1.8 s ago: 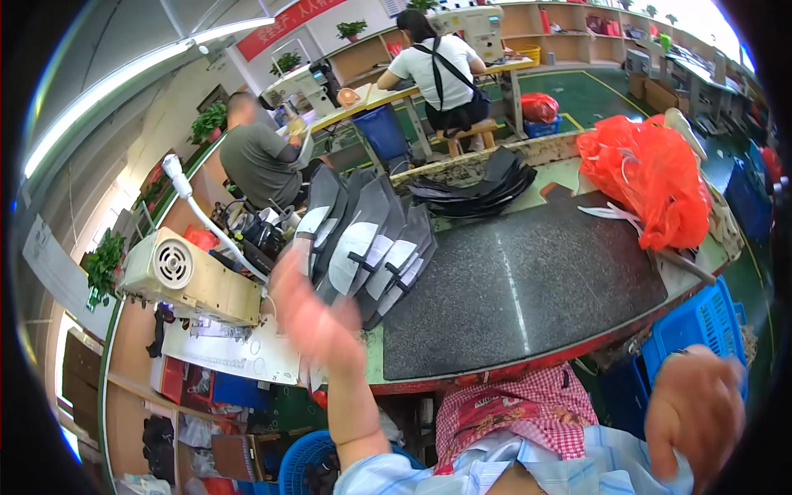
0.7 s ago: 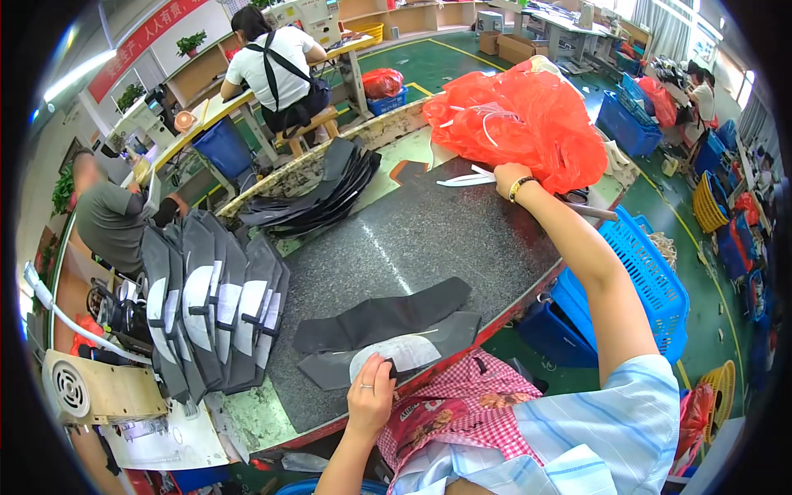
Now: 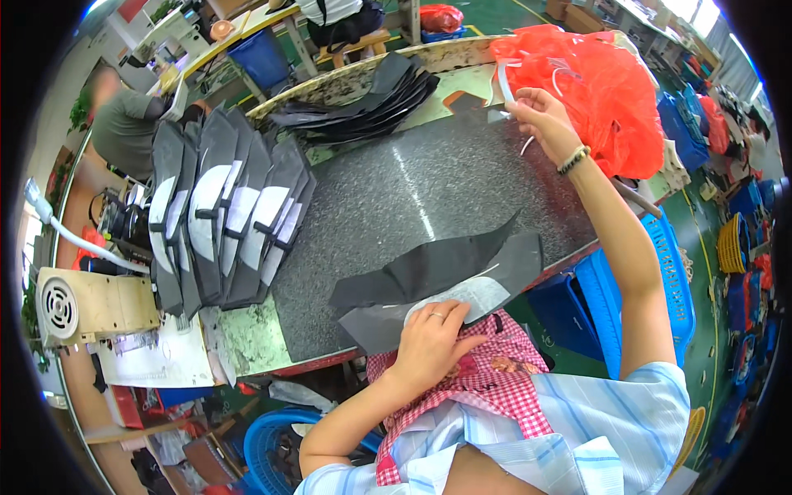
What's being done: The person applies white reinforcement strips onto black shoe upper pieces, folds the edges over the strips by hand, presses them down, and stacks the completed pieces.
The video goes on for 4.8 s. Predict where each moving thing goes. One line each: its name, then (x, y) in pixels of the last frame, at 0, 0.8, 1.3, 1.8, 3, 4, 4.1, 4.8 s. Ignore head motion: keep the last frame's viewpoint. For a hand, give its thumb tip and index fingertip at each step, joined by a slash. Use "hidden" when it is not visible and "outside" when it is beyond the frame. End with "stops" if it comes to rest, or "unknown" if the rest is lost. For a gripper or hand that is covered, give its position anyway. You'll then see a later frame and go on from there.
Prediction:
white reinforcement strip: (506, 87) (440, 251) (454, 230) (478, 299) (424, 298) (441, 291) (438, 292) (400, 301)
white reinforcement strip: (504, 82) (444, 245) (476, 166) (507, 157) stops
left hand: (477, 334)/(467, 304) (435, 266)/(423, 257) (412, 224)/(411, 217) (408, 314)/(407, 283) (456, 337)/(441, 314) (470, 307)/(466, 274) (470, 285)/(467, 244) (482, 304)/(487, 282)
right hand: (514, 100)/(512, 99) (458, 248)/(455, 238) (469, 198)/(475, 174) (454, 297)/(449, 291) (464, 298)/(469, 285) (508, 278)/(510, 250) (518, 292)/(511, 267) (529, 272)/(510, 246)

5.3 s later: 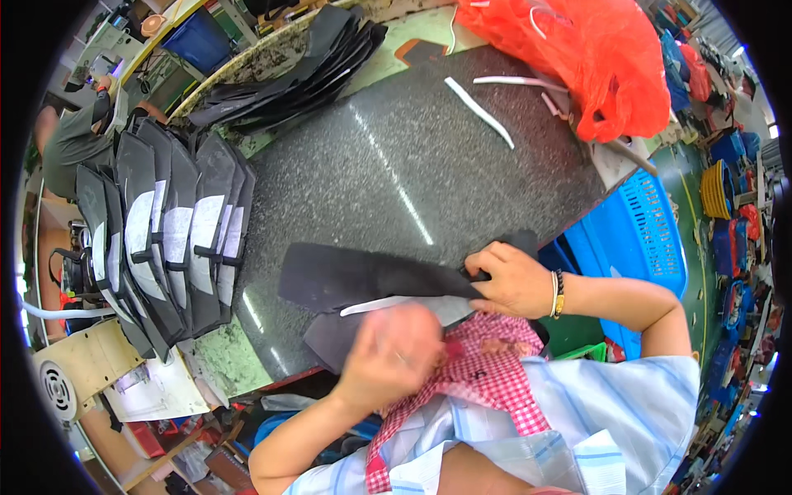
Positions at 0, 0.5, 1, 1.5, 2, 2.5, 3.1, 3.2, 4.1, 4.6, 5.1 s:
black shoe upper with white patch: (396, 291) (406, 297) (404, 311) (400, 315) (420, 296) (420, 307) (289, 74) (270, 73) (279, 79) stops
black shoe upper with white patch: (100, 251) (100, 251) (100, 251) (100, 251) (100, 251) (100, 251) (100, 251) (100, 251) (129, 266) (351, 247) (396, 277)
white reinforcement strip: (377, 304) (361, 302) hidden hidden hidden hidden hidden hidden hidden hidden hidden
white reinforcement strip: (480, 111) (480, 111) (480, 111) (480, 111) (480, 111) (480, 111) (480, 111) (480, 111) (512, 182) (495, 229) (396, 317)
thin white strip: (520, 82) (520, 82) (520, 82) (520, 82) (520, 82) (520, 82) (507, 83) (489, 87) (531, 102) stops
left hand: (418, 334)/(415, 306) (372, 338)/(356, 308) (336, 304)/(327, 307) (319, 303)/(308, 309) (406, 332)/(407, 306) (411, 333)/(407, 322) (317, 123)/(321, 105) (298, 112)/(289, 101) (168, 304)/(141, 293) (382, 291)/(377, 273) (353, 324)/(348, 320)
right hand: (478, 310)/(445, 281) (400, 308)/(379, 279) (406, 343)/(378, 315) (412, 346)/(379, 324) (455, 323)/(432, 312) (455, 328)/(435, 319) (525, 88)/(519, 71) (525, 88)/(518, 77) (504, 144)/(490, 170) (509, 170)/(488, 196) (430, 302)/(421, 292)

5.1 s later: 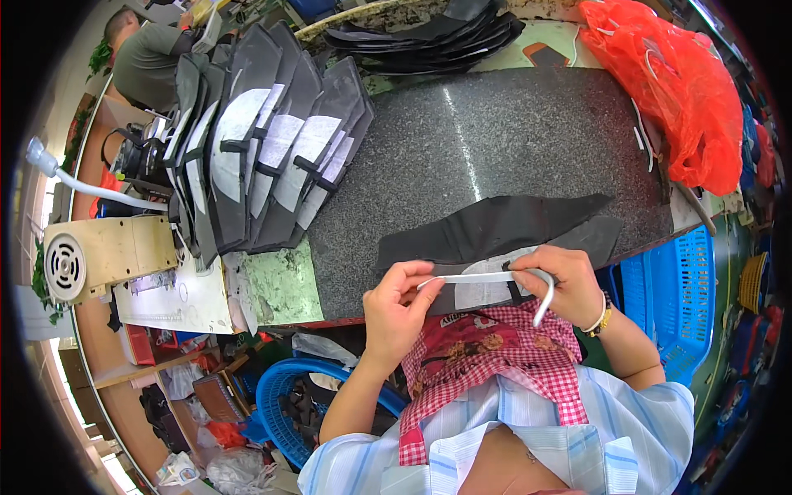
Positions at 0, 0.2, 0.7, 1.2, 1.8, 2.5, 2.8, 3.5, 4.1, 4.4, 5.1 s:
black shoe upper with white patch: (495, 245) (495, 245) (488, 250) (491, 251) (493, 251) (493, 249) (488, 249) (477, 272) (481, 259) (493, 266) (492, 264)
white reinforcement strip: (501, 276) (504, 265) (489, 255) (511, 250) (511, 248) (506, 251) (504, 251) (467, 256) (437, 253) stops
left hand: (437, 279)/(433, 273) (433, 273)/(431, 278) (486, 303)/(492, 284) (500, 307)/(512, 279) (502, 307)/(519, 275) (529, 262)/(523, 223) (527, 252)/(524, 203) (536, 274)/(545, 251) (462, 298)/(473, 268) (442, 302)/(439, 262) (417, 278)/(424, 254)
right hand: (523, 276)/(517, 264) (522, 271)/(524, 260) (507, 261)/(520, 249) (564, 250)/(565, 238) (567, 245)/(569, 235) (578, 251)/(575, 235) (571, 275)/(566, 241) (592, 258)/(574, 226) (537, 294)/(515, 263) (475, 272)/(461, 242) (469, 257)/(458, 242)

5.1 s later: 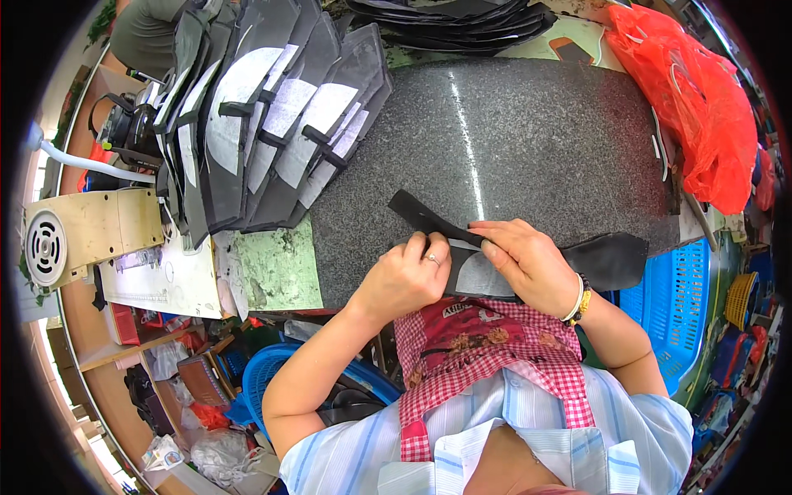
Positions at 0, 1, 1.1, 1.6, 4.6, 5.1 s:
black shoe upper with white patch: (510, 257) (499, 272) (500, 272) (503, 267) (479, 0) (479, 0)
left hand: (427, 266)/(436, 240) (410, 233)/(396, 243) (408, 232)/(395, 238) (445, 281)/(447, 248) unknown
right hand: (488, 249)/(476, 231) (471, 317)/(459, 269) (472, 326)/(457, 271) (522, 301)/(500, 274) unknown

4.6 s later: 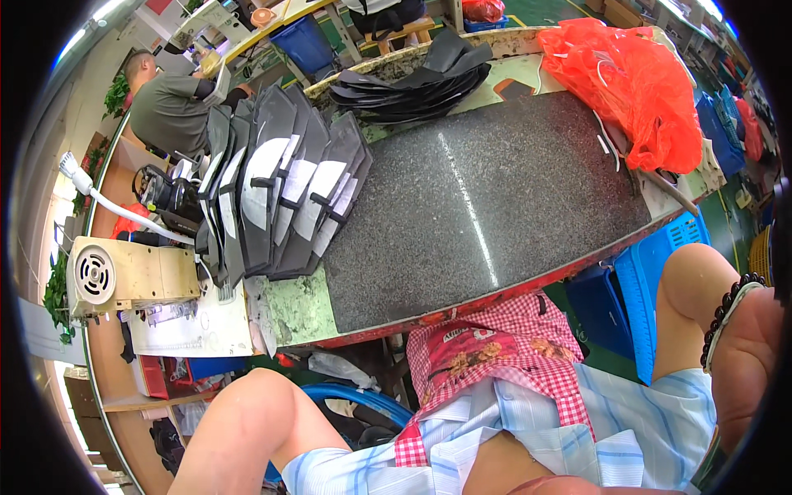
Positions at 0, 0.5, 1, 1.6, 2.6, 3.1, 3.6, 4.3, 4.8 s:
black shoe upper with white patch: (213, 186) (213, 186) (213, 186) (210, 162) (430, 237) (435, 230) (461, 251) (466, 261) (466, 261)
white reinforcement strip: hidden hidden hidden hidden hidden hidden hidden (505, 156) (538, 125)
bunch of white strips: hidden hidden hidden hidden (632, 60) (583, 87) (561, 116) (589, 110) (589, 110)
red plastic bag: (629, 89) (629, 89) (629, 89) (629, 89) (640, 84) (633, 94) (629, 110) stops

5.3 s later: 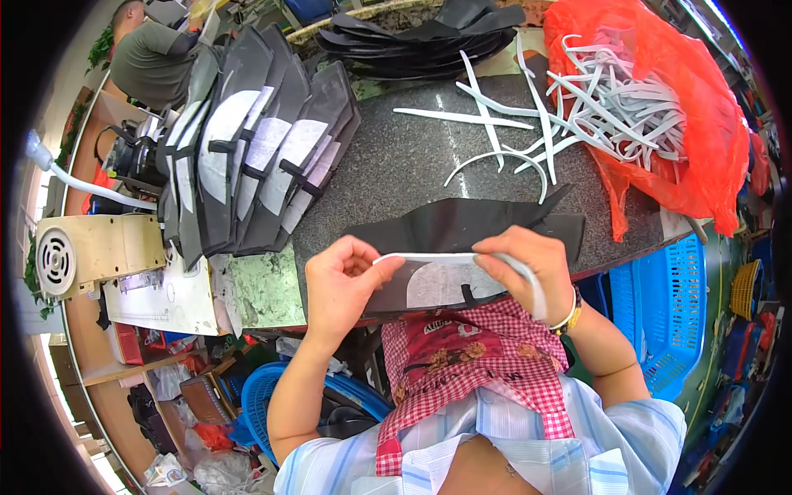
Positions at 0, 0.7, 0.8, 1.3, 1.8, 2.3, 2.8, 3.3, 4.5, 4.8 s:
black shoe upper with white patch: (452, 250) (452, 250) (450, 257) (455, 260) (440, 264) (438, 266) (422, 285) (425, 282) (448, 284) (449, 286)
white reinforcement strip: (470, 257) (453, 260) (445, 263) (460, 261) (449, 269) (446, 269) (389, 277) (407, 275) hidden hidden
left hand: (391, 257)/(386, 256) (402, 276)/(394, 268) (461, 307)/(459, 285) (465, 295)/(480, 262) (449, 314)/(462, 277) (486, 273)/(477, 247) (479, 297)/(491, 269) (431, 319)/(436, 290) (393, 319)/(379, 282) (352, 247)/(344, 254)
right hand: (483, 263)/(481, 247) (475, 262)/(484, 254) (472, 264)/(482, 255) (518, 252)/(523, 235) (529, 268)/(535, 243) (518, 299)/(518, 259) (548, 255)/(534, 211) (499, 316)/(483, 270) (423, 317)/(402, 280) (409, 325)/(397, 283)

